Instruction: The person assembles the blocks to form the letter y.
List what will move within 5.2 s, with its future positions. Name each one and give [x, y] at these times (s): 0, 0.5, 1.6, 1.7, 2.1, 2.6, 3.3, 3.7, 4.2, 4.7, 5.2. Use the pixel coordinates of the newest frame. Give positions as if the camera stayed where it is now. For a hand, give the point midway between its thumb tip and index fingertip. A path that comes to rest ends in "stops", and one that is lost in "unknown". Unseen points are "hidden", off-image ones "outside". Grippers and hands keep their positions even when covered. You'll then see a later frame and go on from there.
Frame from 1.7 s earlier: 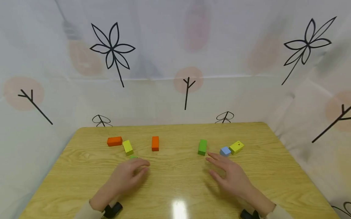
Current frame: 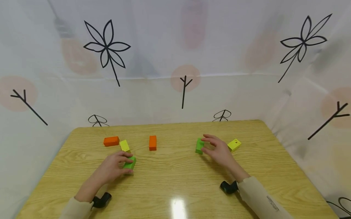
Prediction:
green rectangular block: [129, 164] [129, 164] [129, 164] [130, 164] [129, 164] [130, 164] [129, 165] [129, 165] [133, 164] [147, 162] [162, 160]
green rectangular block: [200, 146] [200, 145] [198, 144] [197, 144] [192, 141] [188, 141] stops
left hand: [138, 168] [138, 169] [138, 169] [138, 169] [138, 168] [138, 169] [136, 170] [135, 170] [140, 169] [155, 167] [170, 165]
right hand: [206, 145] [203, 148] [202, 147] [201, 147] [196, 144] [192, 143] stops

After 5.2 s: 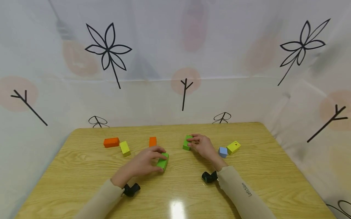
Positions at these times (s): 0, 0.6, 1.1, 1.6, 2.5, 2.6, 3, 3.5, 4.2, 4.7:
green rectangular block: [163, 162] [177, 156] [182, 155] stops
left hand: [170, 166] [185, 160] [190, 159] stops

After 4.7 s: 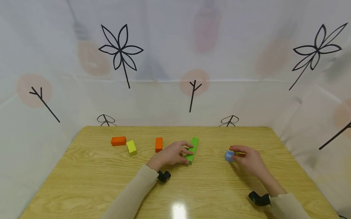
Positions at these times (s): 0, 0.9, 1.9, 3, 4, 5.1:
light blue cube: [230, 156] [229, 156] [224, 159] [200, 168] [189, 166] [188, 165]
right hand: [236, 154] [234, 159] [230, 160] [205, 170] [193, 170] [192, 170]

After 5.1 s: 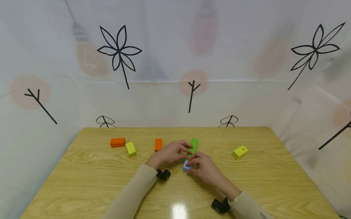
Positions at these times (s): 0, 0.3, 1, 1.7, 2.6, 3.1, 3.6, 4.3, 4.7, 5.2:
orange rectangular block: [159, 145] [159, 145] [158, 145] [158, 146] [161, 149] [166, 152] [174, 155] [176, 158] stops
left hand: [196, 157] [196, 157] [181, 145] [163, 149] [165, 152] [172, 157] [180, 161] [184, 163] stops

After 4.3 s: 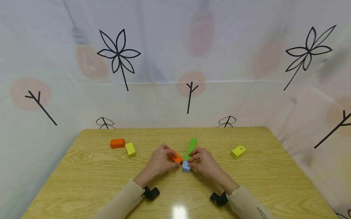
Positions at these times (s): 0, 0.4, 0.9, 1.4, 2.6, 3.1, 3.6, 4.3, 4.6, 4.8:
plain yellow block: [131, 150] [131, 150] [131, 150] [131, 150] [132, 150] [132, 150] [144, 150] [158, 152] [163, 150] [166, 150]
left hand: [183, 163] [184, 164] [183, 163] [174, 154] [137, 153] [138, 153] [150, 153] [165, 155] [170, 154] [172, 153]

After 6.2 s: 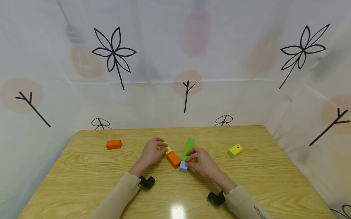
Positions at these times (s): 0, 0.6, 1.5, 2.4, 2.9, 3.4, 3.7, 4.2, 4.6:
right hand: [190, 166] [191, 162] [210, 151] [236, 146] [238, 147] [237, 148] [236, 150] [236, 151] [231, 153]

